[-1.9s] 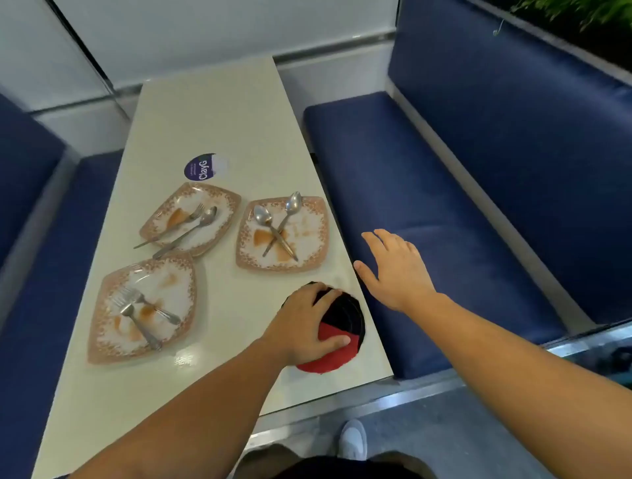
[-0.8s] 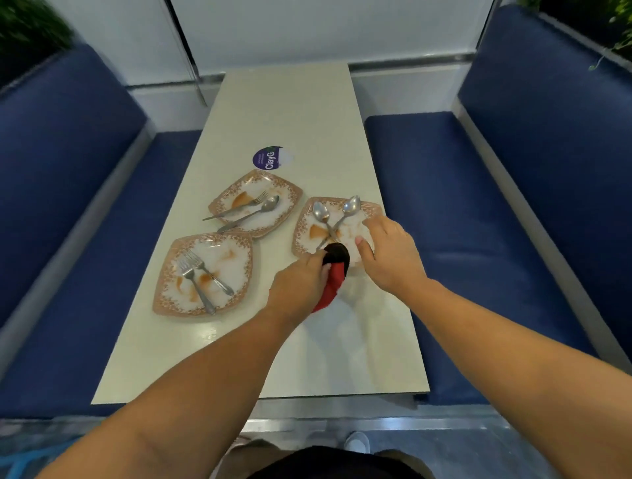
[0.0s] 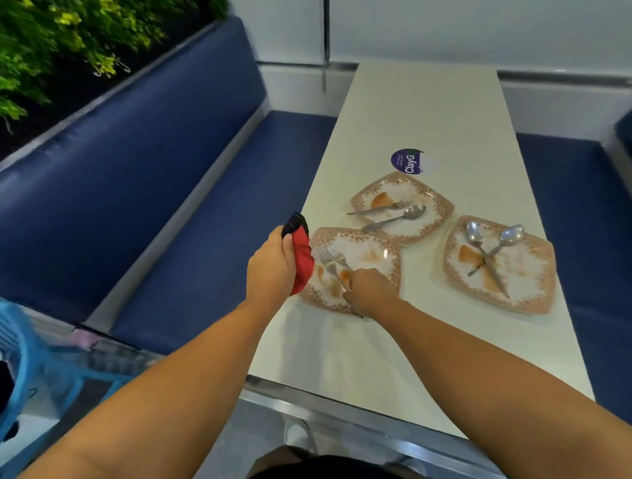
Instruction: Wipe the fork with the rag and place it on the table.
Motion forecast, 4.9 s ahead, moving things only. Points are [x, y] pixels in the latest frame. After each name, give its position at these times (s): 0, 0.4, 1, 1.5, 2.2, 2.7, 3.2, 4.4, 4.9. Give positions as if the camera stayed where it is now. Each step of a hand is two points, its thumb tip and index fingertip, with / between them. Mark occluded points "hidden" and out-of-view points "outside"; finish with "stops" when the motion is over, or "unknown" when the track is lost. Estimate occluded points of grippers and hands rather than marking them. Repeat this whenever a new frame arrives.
red and black rag: [299, 255] [291, 254] [321, 253] [339, 230] [353, 206] [371, 212] [391, 219] [370, 223] [365, 239]
metal fork: [343, 263] [346, 264] [358, 242] [366, 247] [365, 232] [374, 234] [369, 208] [367, 198] [376, 208]
left hand: [285, 233]/[287, 234] [275, 231]/[279, 230] [321, 220]/[325, 231] [346, 210]/[340, 211] [352, 203]/[349, 196] [368, 206]/[363, 205] [386, 218]/[383, 216] [373, 188]/[374, 197] [389, 213]/[384, 218]
right hand: [349, 290]/[352, 288] [354, 291]/[359, 298] [368, 265]/[369, 270] [378, 262]/[378, 265] [387, 251]/[382, 254] [395, 247]/[388, 246] [397, 245]/[393, 243] [391, 242]/[376, 233] [403, 240]/[399, 241]

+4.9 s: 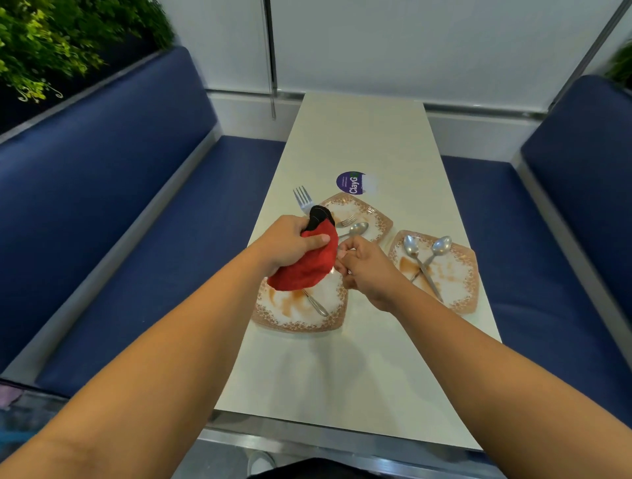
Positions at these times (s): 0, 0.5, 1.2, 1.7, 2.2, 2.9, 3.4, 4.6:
red and black rag: [308, 257] [316, 256] [342, 231] [365, 244] [394, 295] [384, 299] [303, 276] [249, 276]
metal fork: [320, 227] [327, 240] [368, 258] [423, 289] [463, 351] [457, 356] hidden [421, 319]
metal fork: [313, 301] [313, 301] [313, 301] [313, 301] [313, 301] [313, 301] [313, 301] [293, 284]
left hand: [328, 232]/[324, 236] [330, 228]/[319, 240] [346, 232]/[340, 226] [372, 232]/[364, 225] [407, 272]/[396, 270] [397, 276]/[387, 272] [308, 251]/[302, 249] [259, 252]/[252, 255]
right hand: [342, 256]/[338, 257] [345, 257]/[343, 262] [380, 273]/[371, 275] [433, 317]/[426, 315] [477, 368]/[468, 372] [471, 376]/[470, 378] [373, 303]/[381, 310] [319, 298]/[317, 300]

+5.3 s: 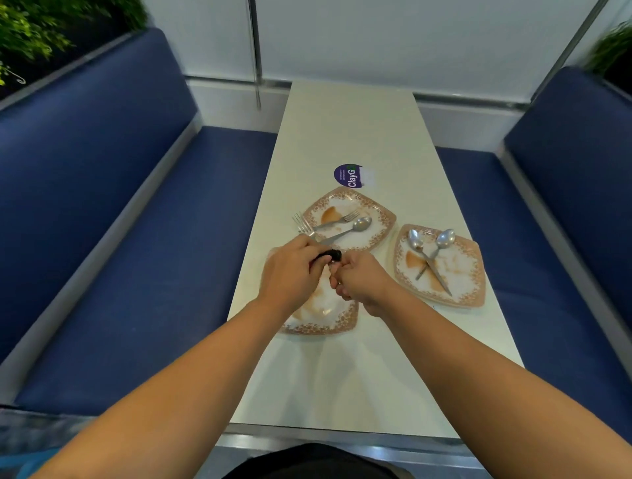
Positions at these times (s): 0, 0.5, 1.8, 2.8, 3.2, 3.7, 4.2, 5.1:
red and black rag: [328, 257] [324, 246] [302, 246] [317, 247] [373, 250] [431, 297] [413, 282] [390, 298]
metal fork: [316, 242] [340, 267] [346, 256] [348, 258] [387, 269] [431, 282] [450, 326] [415, 340]
left hand: [324, 254]/[329, 248] [323, 240]/[324, 238] [290, 212]/[297, 214] [314, 212]/[317, 212] [375, 251]/[372, 242] [439, 289]/[441, 281] [416, 277]/[410, 271] [399, 288]/[393, 280]
right hand: [341, 274]/[333, 273] [354, 283]/[350, 281] [358, 279]/[357, 279] [362, 280]/[358, 286] [392, 281]/[391, 289] [442, 302]/[439, 307] [465, 347]/[460, 348] [439, 380]/[433, 361]

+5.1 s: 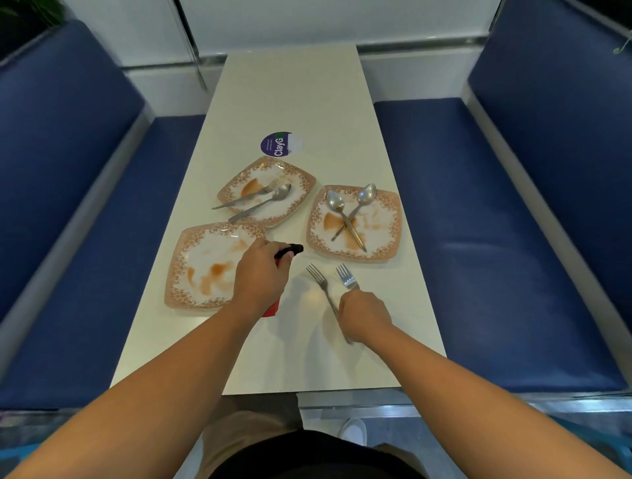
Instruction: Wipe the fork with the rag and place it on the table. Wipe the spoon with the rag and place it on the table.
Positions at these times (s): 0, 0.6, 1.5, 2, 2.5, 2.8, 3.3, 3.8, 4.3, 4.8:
red and black rag: [282, 262] [275, 252] [205, 220] [210, 213] [245, 205] [274, 212] [284, 219] [273, 212] [274, 255] [252, 244]
metal fork: [330, 300] [330, 302] [335, 313] stops
metal spoon: [261, 204] [261, 204] [259, 203] [269, 196] [281, 207] [280, 234] [294, 244] [296, 249] [293, 240] [260, 231]
left hand: [287, 250]/[287, 243] [278, 241]/[279, 235] [203, 200]/[206, 196] [210, 191]/[214, 187] [245, 189]/[250, 182] [276, 216]/[278, 209] [280, 215]/[283, 207] [270, 207]/[273, 198] [282, 216]/[288, 226] [253, 206]/[254, 212]
right hand: [347, 335]/[349, 318] [336, 305]/[341, 303] [257, 203]/[264, 205] [272, 206]/[270, 208] [286, 212]/[282, 219] [286, 240]/[283, 251] [300, 248]/[298, 260] [297, 250]/[299, 260] [294, 245]/[296, 258] [282, 263]/[277, 280]

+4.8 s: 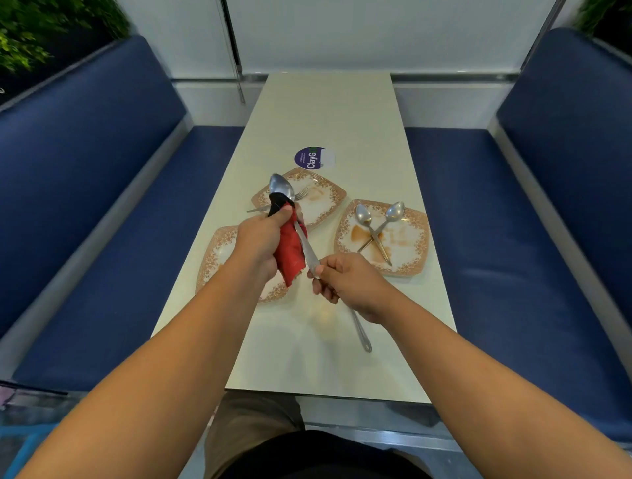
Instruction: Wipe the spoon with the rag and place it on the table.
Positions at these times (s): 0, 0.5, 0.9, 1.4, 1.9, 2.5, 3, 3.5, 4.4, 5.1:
red and black rag: [288, 245] [313, 238] [317, 239] [325, 241] [293, 218] [296, 254] [284, 253] [319, 271] [285, 280] [283, 279]
metal spoon: [300, 232] [308, 222] [313, 229] [316, 230] [314, 250] [312, 252] [317, 261] [319, 244] [325, 300] [328, 305]
left hand: [294, 209]/[293, 215] [317, 231]/[316, 224] [321, 232]/[320, 224] [330, 235]/[328, 226] [291, 212]/[289, 208] [280, 218]/[299, 224] [294, 223]/[292, 219] [312, 223]/[329, 241] [279, 236]/[286, 260] [279, 237]/[294, 254]
right hand: [317, 265]/[310, 280] [328, 254]/[321, 268] [333, 258]/[328, 272] [338, 256]/[333, 270] [336, 271]/[329, 286] [335, 286]/[330, 299] [342, 292]/[339, 308] [334, 281]/[334, 297] [348, 333]/[339, 342] [349, 348]/[349, 342]

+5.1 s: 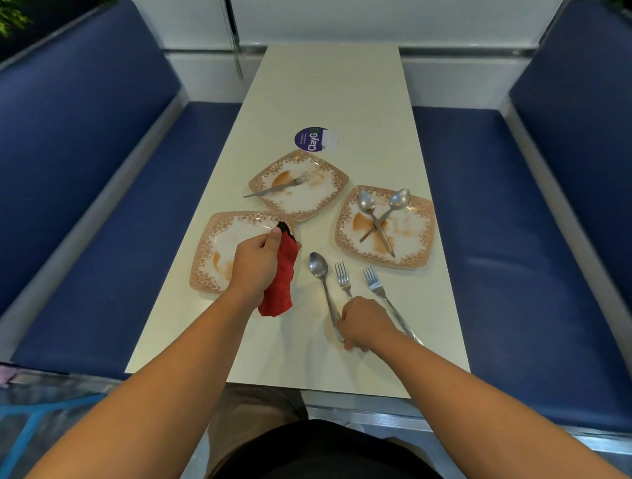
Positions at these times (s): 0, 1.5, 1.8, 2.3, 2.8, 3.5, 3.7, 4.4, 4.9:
red and black rag: [280, 272] [227, 202] [227, 202] [239, 200] [255, 217] [265, 234] [264, 216] [262, 213] [275, 262]
metal spoon: [328, 295] [340, 316] stops
metal fork: [279, 187] [226, 125] [230, 126] [231, 100] [229, 118] [237, 190] [231, 201] [233, 224] [250, 239]
left hand: [277, 227]/[293, 245] [222, 171]/[234, 184] [220, 173]/[234, 184] [233, 168]/[237, 170] [266, 200]/[267, 195] [271, 214]/[274, 209] [265, 209]/[269, 204] [266, 204]/[267, 199] [276, 214]/[286, 231]
right hand: [349, 341]/[348, 335] [272, 193]/[279, 196] [280, 187]/[285, 192] [296, 192]/[289, 192] [296, 237]/[289, 227] [301, 257]/[290, 250] [301, 259]/[290, 252] [308, 263]/[300, 256] [301, 250]/[297, 259]

